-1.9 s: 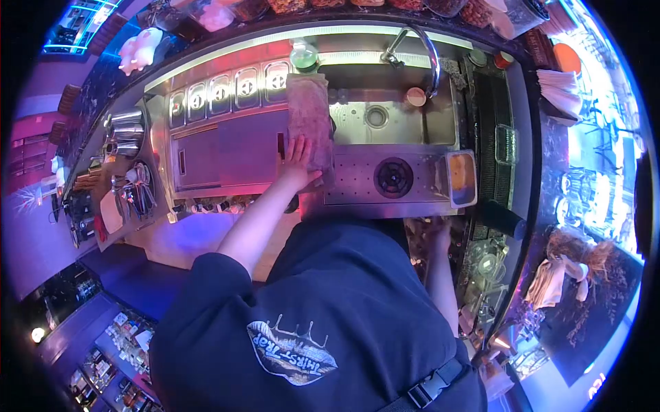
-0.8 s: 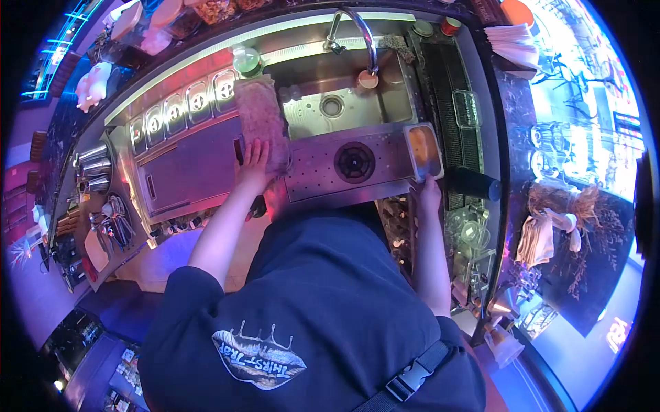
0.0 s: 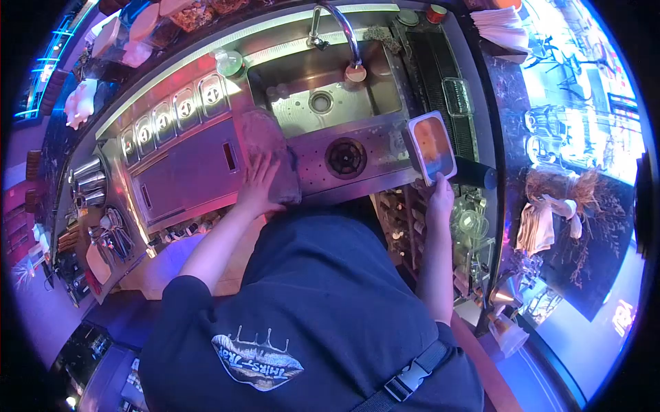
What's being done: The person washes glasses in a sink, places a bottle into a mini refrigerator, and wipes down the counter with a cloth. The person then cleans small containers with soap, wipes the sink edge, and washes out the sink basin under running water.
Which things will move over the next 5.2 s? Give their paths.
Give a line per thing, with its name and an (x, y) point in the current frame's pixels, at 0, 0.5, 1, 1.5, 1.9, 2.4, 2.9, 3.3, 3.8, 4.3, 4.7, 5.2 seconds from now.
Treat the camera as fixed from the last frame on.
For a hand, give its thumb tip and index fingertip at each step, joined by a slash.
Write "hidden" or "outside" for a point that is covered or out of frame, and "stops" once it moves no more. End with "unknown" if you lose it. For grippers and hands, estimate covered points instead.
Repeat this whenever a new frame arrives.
grey cleaning cloth: (268, 152) (284, 141) (284, 134) (264, 161) (269, 169) (239, 161) (241, 158) (239, 158) (240, 158) (207, 150) (209, 142) (208, 139)
open metal tray with orange sponge: (431, 147) (430, 152) (416, 155) (409, 145) (411, 151) (405, 147) (392, 145) (389, 144) (321, 141) (213, 156) (196, 158) (195, 167)
left hand: (283, 206)/(279, 167) (314, 175)/(298, 139) (268, 158)/(264, 143) (274, 193)/(269, 166) (254, 133)/(249, 132) (201, 150)/(196, 145) (208, 140)/(204, 135) (228, 152)/(202, 142) (231, 175)/(220, 174) (196, 179)/(193, 178) (189, 187)/(191, 184) (181, 179)/(172, 177)
right hand: (439, 176)/(432, 177) (435, 180)/(427, 179) (423, 182)/(415, 183) (418, 172)/(412, 172) (412, 179)/(409, 178) (408, 173)/(405, 174) (403, 169)/(397, 171) (400, 167)/(394, 171) (338, 163)/(336, 175) (230, 171)/(231, 182) (203, 176)/(206, 187) (243, 165)/(251, 176)

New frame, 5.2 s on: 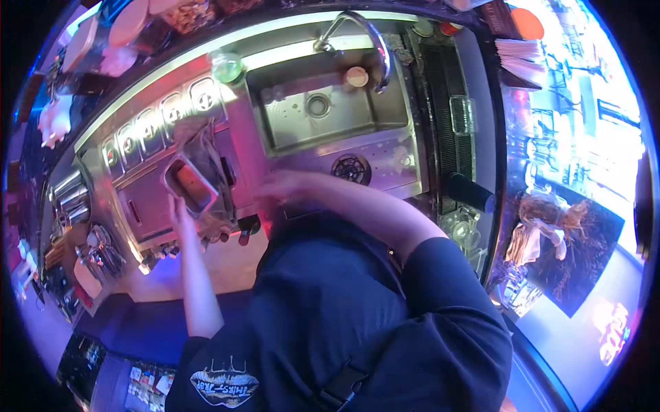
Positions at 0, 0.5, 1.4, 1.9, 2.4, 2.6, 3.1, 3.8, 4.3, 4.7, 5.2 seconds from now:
green soap pump bottle: (227, 67) (227, 67) (227, 67) (208, 81) (239, 161) (249, 183) (231, 181) (247, 188) (247, 182) (234, 171) (231, 172)
dark steel wool scrubber: (398, 51) (390, 47) (348, 96) (347, 113) (345, 113) (348, 114) (349, 120) (324, 122) (305, 100) (284, 88) (345, 116)
left hand: (176, 201)/(165, 197) (295, 113)/(297, 91) (278, 74)/(248, 74) (229, 79)/(198, 71) (251, 169)/(228, 142) (258, 194)/(241, 165) (243, 190)/(217, 167) (256, 197)/(236, 170) (253, 190)/(231, 165) (240, 185)/(212, 171) (267, 77)/(233, 75)
right hand: (252, 193)/(260, 204) (393, 60)/(392, 40) (351, 96)/(345, 93) (350, 108)/(352, 112) (348, 106)/(351, 111) (342, 107)/(347, 113) (339, 105)/(343, 108) (322, 125)/(323, 122) (304, 102)/(301, 101) (289, 92)/(285, 89) (338, 108)/(338, 110)

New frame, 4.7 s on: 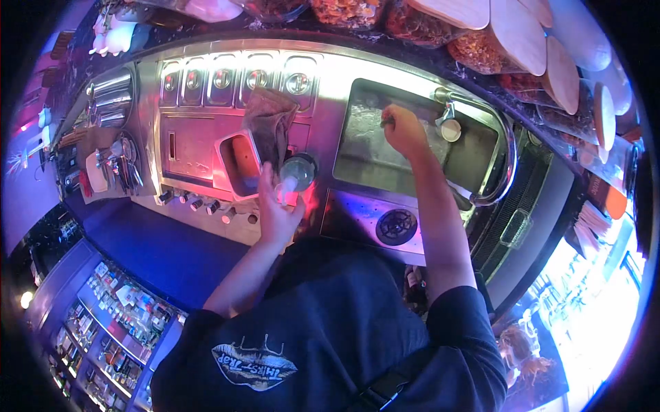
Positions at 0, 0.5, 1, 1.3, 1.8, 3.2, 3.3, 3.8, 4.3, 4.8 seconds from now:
dark steel wool scrubber: (388, 122) (423, 173) (430, 177) (449, 172) (451, 179) hidden hidden hidden hidden hidden
left hand: (298, 201)/(277, 175) (378, 102)/(345, 80) (417, 151)/(419, 136) (449, 174)/(449, 178) (445, 172)/(439, 184) (439, 185)/(436, 188) (442, 185)/(437, 185) (441, 182)/(437, 186) (441, 151)/(438, 142) (455, 130)/(445, 136)
right hand: (389, 128)/(387, 122) (422, 162)/(421, 162) (441, 156)/(436, 160) (442, 167)/(444, 164) (442, 182)/(453, 173) (446, 183)/(459, 175) (446, 182)/(459, 174) (452, 179)/(458, 174) stops

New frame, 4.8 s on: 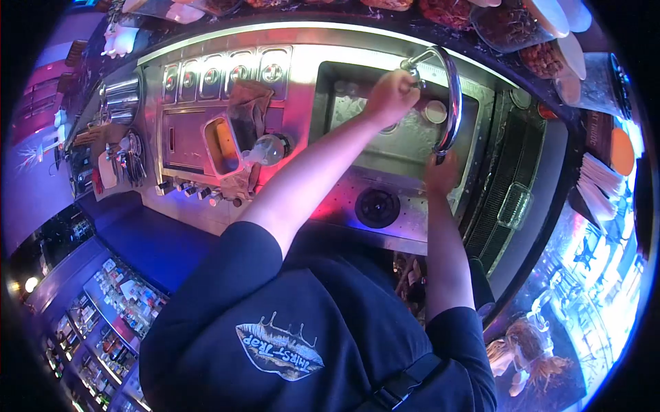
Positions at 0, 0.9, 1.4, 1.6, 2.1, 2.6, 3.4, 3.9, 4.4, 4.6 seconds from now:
grey cleaning cloth: (250, 111) (250, 111) (253, 111) (247, 123) (240, 132) stops
dark steel wool scrubber: hidden hidden hidden hidden hidden hidden (443, 154) (443, 155) (436, 153) (378, 126)
small lidded steel pan: (272, 72) (272, 72) (272, 72) (272, 72) (272, 72) (283, 73) (239, 77) stops
left hand: (411, 87)/(404, 96) (382, 162)/(373, 141) (253, 103)/(246, 99) (238, 113)/(233, 110) (266, 84)/(253, 83) (265, 77)/(259, 74) (234, 73)/(224, 67) (370, 93)/(358, 64) (383, 130)/(379, 130) (346, 115)/(349, 119)
right hand: (435, 154)/(443, 147) (435, 154)/(443, 145) (437, 154)/(445, 146) (437, 155)/(445, 149) (435, 155)/(444, 147) (434, 156)/(446, 147) (442, 152)/(450, 146) (442, 153)/(449, 148) (431, 154)/(440, 141) (379, 134)/(380, 118)

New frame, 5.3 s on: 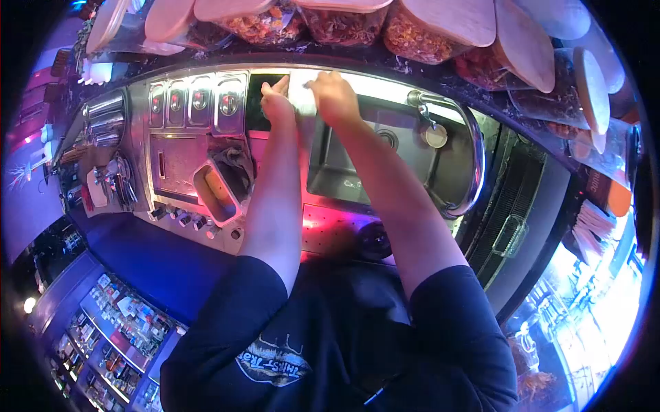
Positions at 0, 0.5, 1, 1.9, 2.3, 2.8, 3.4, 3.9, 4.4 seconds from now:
dark steel wool scrubber: (315, 93) (294, 101) (294, 100) hidden hidden hidden (320, 112) (425, 243) (433, 249)
left hand: (262, 85)/(287, 77) (264, 86)/(288, 76) (258, 91)/(281, 79) (265, 88)/(286, 77) (263, 87)/(283, 76) (265, 86)/(283, 75) (291, 88)/(290, 77) (404, 143)/(404, 126) (426, 131)/(415, 132)
right hand: (312, 96)/(310, 91) (302, 92)/(302, 91) (297, 106)/(292, 101) (295, 85)/(297, 82) (290, 73)/(292, 72) (300, 84)/(300, 80) (321, 119)/(321, 117) (417, 234)/(420, 225) (427, 244)/(432, 235)

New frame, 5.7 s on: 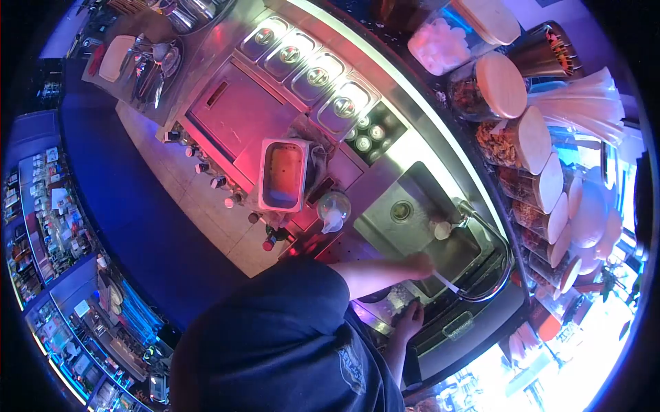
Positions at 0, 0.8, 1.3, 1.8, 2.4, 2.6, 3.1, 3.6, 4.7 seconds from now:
dark steel wool scrubber: (415, 309) (429, 298) (435, 286) (439, 278) (438, 277) (434, 276) (417, 261) (450, 279) (451, 290)
left hand: (431, 269)/(427, 269) (428, 272)/(424, 270) (429, 243)/(430, 235) (403, 148)/(385, 143) (428, 164)/(432, 148) (443, 201)/(448, 184) (440, 253)/(434, 248) (436, 274)/(423, 275) (416, 282)/(411, 279)
right hand: (414, 305)/(416, 303) (429, 291)/(429, 290) (434, 281)/(436, 279) (441, 272)/(441, 270) (438, 271)/(438, 268) (434, 270)/(437, 266) (433, 264)/(434, 261) (452, 275)/(451, 277) (448, 290)/(457, 284)

